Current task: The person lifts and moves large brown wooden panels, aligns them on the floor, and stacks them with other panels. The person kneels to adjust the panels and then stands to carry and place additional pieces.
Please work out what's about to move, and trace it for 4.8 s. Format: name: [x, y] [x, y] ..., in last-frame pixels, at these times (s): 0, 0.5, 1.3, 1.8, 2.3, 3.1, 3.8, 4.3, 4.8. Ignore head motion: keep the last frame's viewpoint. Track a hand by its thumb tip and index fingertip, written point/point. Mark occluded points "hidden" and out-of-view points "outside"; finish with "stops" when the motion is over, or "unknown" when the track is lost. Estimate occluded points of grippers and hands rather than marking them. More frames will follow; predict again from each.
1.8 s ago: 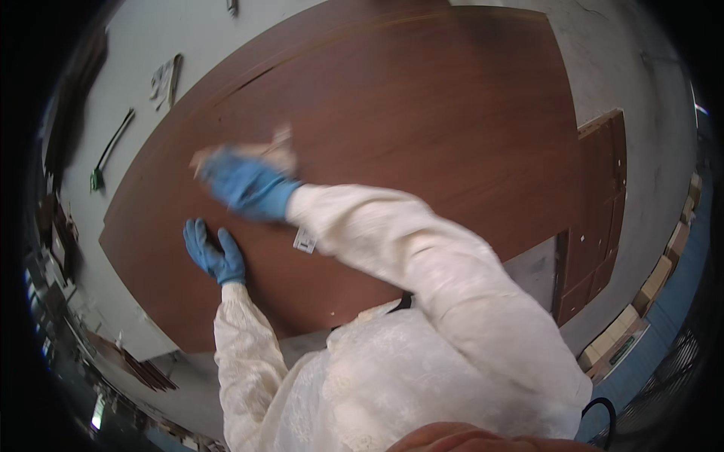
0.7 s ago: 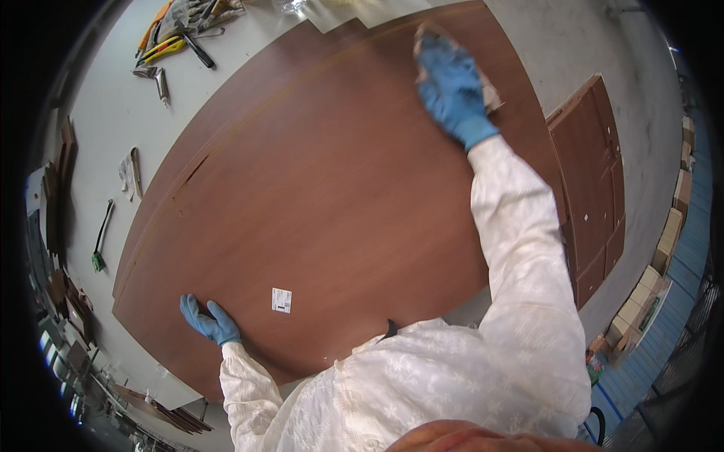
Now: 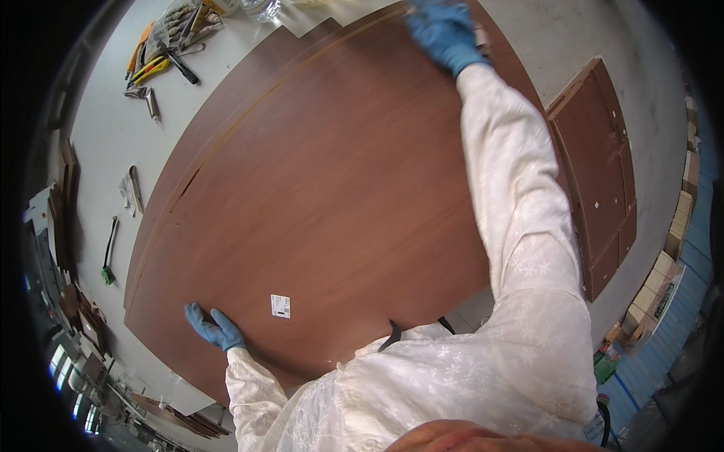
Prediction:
large brown wooden panel with white label: [311, 208] [311, 208] [311, 208] [311, 208] [311, 208] [311, 208] [311, 208] [263, 259] [272, 263]
beige wiping cloth: [466, 28] [333, 111] [575, 176] [398, 168] [494, 110] [284, 305] [146, 171] [151, 150] [151, 150]
left hand: [212, 310]/[193, 304] [209, 306]/[193, 301] [209, 302]/[193, 298] [214, 298]/[196, 297] [216, 297]/[196, 297] [262, 393]/[265, 388] [262, 379]/[270, 361] [265, 382]/[271, 363] [284, 383]/[291, 366]
right hand: [412, 12]/outside [322, 120]/[310, 93] [589, 180]/[584, 178] [381, 220]/[377, 189] [460, 114]/[478, 94] [298, 349]/[276, 344] [130, 232]/[114, 205] [201, 150]/[216, 125] [205, 160]/[221, 136]

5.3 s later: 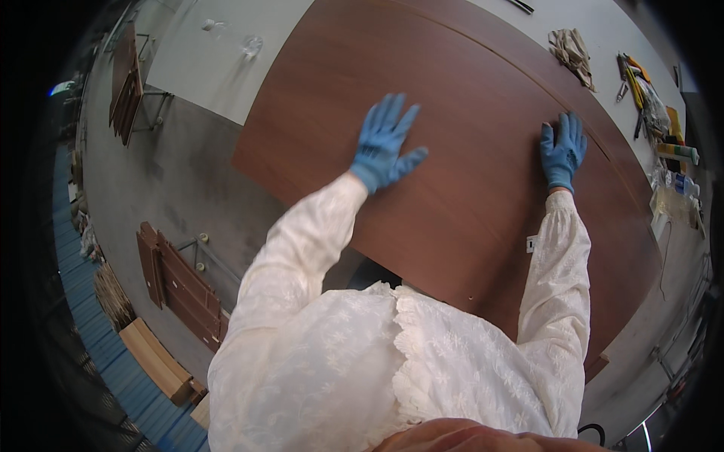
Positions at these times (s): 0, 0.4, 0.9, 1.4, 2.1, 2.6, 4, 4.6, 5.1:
large brown wooden panel with white label: [464, 164] [464, 169] [473, 165] [473, 169] [462, 180] [461, 180] [516, 159] [564, 270] [571, 334]
left hand: [424, 150]/[415, 107] [215, 112]/[218, 129] [339, 226]/[339, 230] [331, 226]/[335, 223] [326, 226]/[333, 227] [485, 163]/[486, 120] unknown
right hand: [546, 126]/[562, 115] [544, 125]/[560, 117] [541, 124]/[557, 116] [600, 142]/[607, 154] [616, 160]/[614, 172] [614, 158]/[614, 171] [658, 276]/[646, 279] [595, 407]/[598, 403] [555, 441]/[552, 440]

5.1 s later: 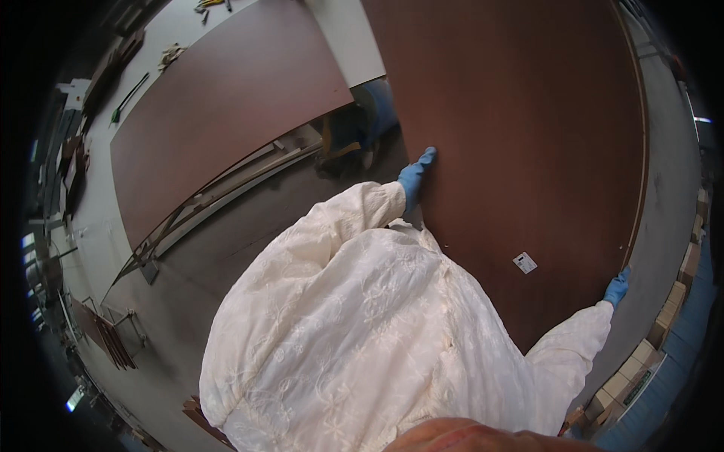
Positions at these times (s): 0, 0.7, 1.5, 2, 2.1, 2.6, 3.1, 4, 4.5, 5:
large brown wooden panel with white label: [520, 169] [580, 173] [604, 110] [627, 93] [630, 93] [647, 106] [662, 136] [667, 187] [663, 202] [655, 201]
left hand: [427, 149]/[435, 161] [515, 118]/[516, 133] [529, 56]/[531, 80] [571, 44]/[572, 66] [573, 45]/[575, 66] [609, 61]/[607, 77] [636, 88]/[632, 101] [660, 156]/[654, 159] [663, 183]/[654, 179] [661, 205]/[652, 199]
right hand: [627, 264]/[626, 266] [642, 268]/[642, 266] [661, 178]/[657, 194] [671, 149]/[668, 164] [672, 149]/[669, 163] [682, 163]/[680, 176] [685, 189]/[680, 198] [676, 222]/[670, 225] [669, 228]/[664, 227] [666, 190]/[660, 181]

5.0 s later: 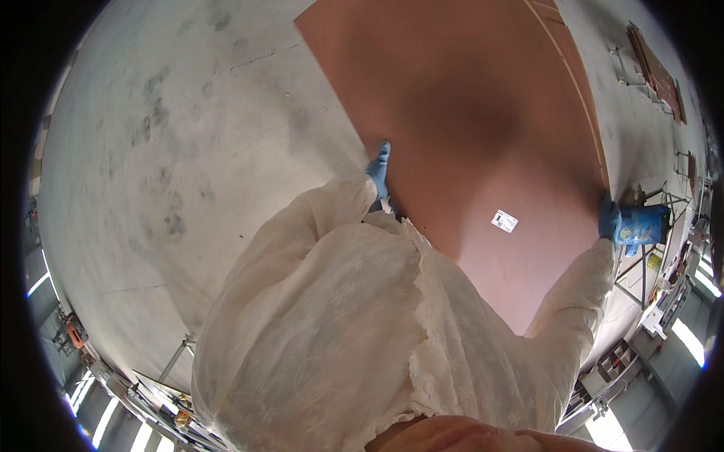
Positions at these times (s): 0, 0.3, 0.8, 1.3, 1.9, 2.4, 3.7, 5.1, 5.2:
large brown wooden panel with white label: [475, 153] [508, 160] [511, 168] [492, 133] [488, 108] [485, 114] [471, 93] [481, 116] [476, 108]
left hand: [385, 139]/[402, 152] [425, 121]/[418, 140] [435, 111]/[434, 128] [407, 88]/[423, 118] [402, 77]/[406, 98] [399, 67]/[397, 87] [407, 71]/[410, 94] [401, 79]/[400, 82] [404, 83]/[403, 86]
right hand: [606, 193]/[605, 203] [610, 242]/[606, 250] [606, 268]/[598, 279] [584, 223]/[579, 235] [562, 161]/[559, 173] [544, 144]/[543, 156] [545, 146]/[545, 156] [467, 252]/[475, 266] [468, 255]/[475, 271]

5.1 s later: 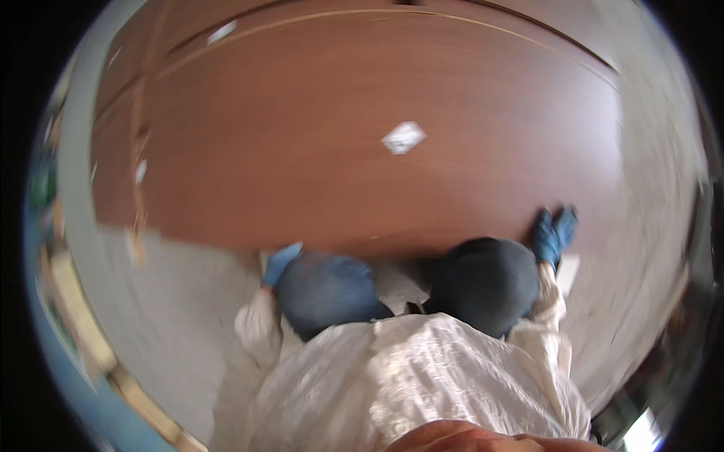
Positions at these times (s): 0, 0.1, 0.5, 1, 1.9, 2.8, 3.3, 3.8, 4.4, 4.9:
large brown wooden panel with white label: [362, 130] [349, 132] [354, 130] [373, 140] [360, 125] [349, 134] [343, 134] [345, 134] [343, 135] [351, 137]
left hand: [294, 245]/[299, 239] [299, 242]/[305, 237] [220, 249]/[230, 243] [222, 224]/[236, 217] [250, 233]/[245, 224] [239, 225]/[242, 224] [219, 223]/[226, 221] [216, 223]/[222, 224] [201, 222]/[206, 221] [203, 223]/[207, 220]
right hand: [544, 213]/[564, 208] [547, 210]/[568, 207] [551, 206]/[570, 203] [542, 209]/[565, 206] [550, 209]/[571, 205] [556, 204]/[576, 203] stops

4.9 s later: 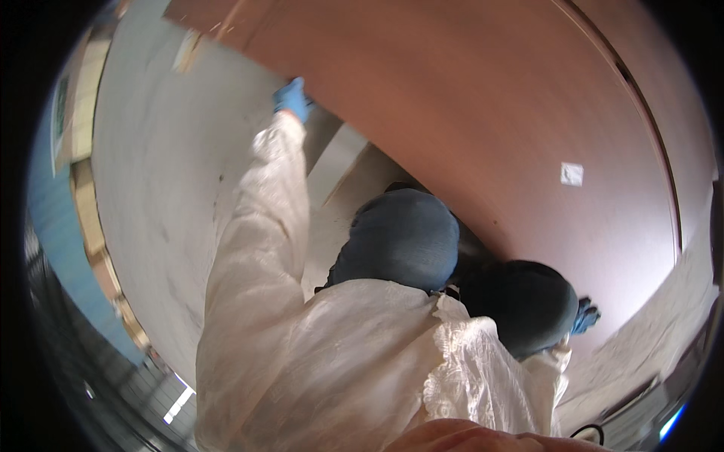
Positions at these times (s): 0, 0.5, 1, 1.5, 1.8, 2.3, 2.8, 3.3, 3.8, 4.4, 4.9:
large brown wooden panel with white label: [515, 124] [507, 128] [536, 135] [573, 171] [588, 207] [608, 259] [613, 274] [613, 278] [613, 274] [615, 279] [617, 273]
left hand: [298, 75]/[301, 75] [290, 72]/[304, 80] [343, 61]/[325, 78] [549, 270]/[578, 268] [545, 298]/[568, 293] [543, 288]/[566, 286] [541, 277]/[560, 272] [548, 280]/[564, 282] stops
right hand: [586, 297]/[596, 307] [575, 310]/[567, 332] [563, 312]/[554, 304] [565, 305]/[554, 298] [566, 315]/[551, 309] [577, 334]/[581, 330] stops

